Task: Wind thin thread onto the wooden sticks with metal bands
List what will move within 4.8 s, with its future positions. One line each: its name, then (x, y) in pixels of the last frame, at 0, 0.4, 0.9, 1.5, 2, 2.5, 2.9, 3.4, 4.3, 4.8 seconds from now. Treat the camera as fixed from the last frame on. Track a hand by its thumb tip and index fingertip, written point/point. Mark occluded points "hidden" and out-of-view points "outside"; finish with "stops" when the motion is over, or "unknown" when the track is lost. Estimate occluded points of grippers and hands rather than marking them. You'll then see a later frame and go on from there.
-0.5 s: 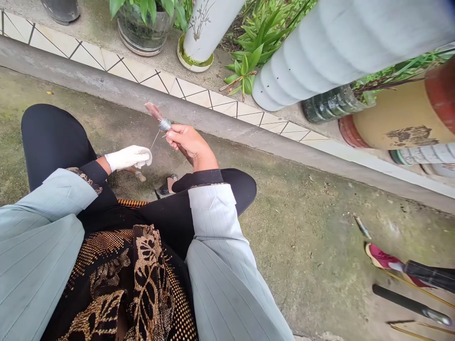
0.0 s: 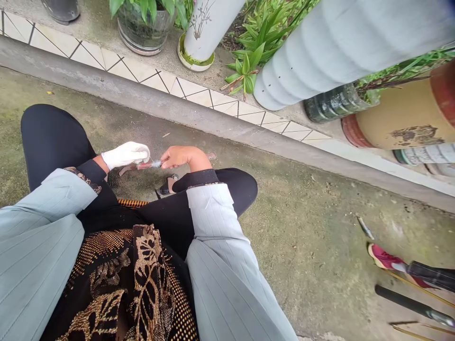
wooden stick wound with silvery thread: (156, 164) (169, 120) (154, 166) (160, 155) (162, 126) (165, 121) (185, 62) (167, 137) (182, 104) (184, 102)
thin thread: (151, 160) (157, 136) (149, 158) (152, 145) (154, 132) hidden hidden hidden (174, 110) (175, 108)
left hand: (150, 157)/(145, 161) (152, 155)/(148, 162) (147, 151)/(144, 156) (149, 154)/(146, 159) (153, 145)/(152, 154) (154, 130)/(148, 136) (167, 91)/(163, 108) (168, 125)/(159, 126) (169, 121)/(162, 129) (172, 117)/(165, 127)
right hand: (162, 168)/(165, 170) (165, 127)/(168, 133) (160, 172)/(164, 171) (165, 162)/(167, 163) (162, 136)/(169, 140) (167, 129)/(172, 133) (188, 69)/(180, 85) (176, 142)/(182, 143) (182, 111)/(183, 118) (185, 109)/(185, 116)

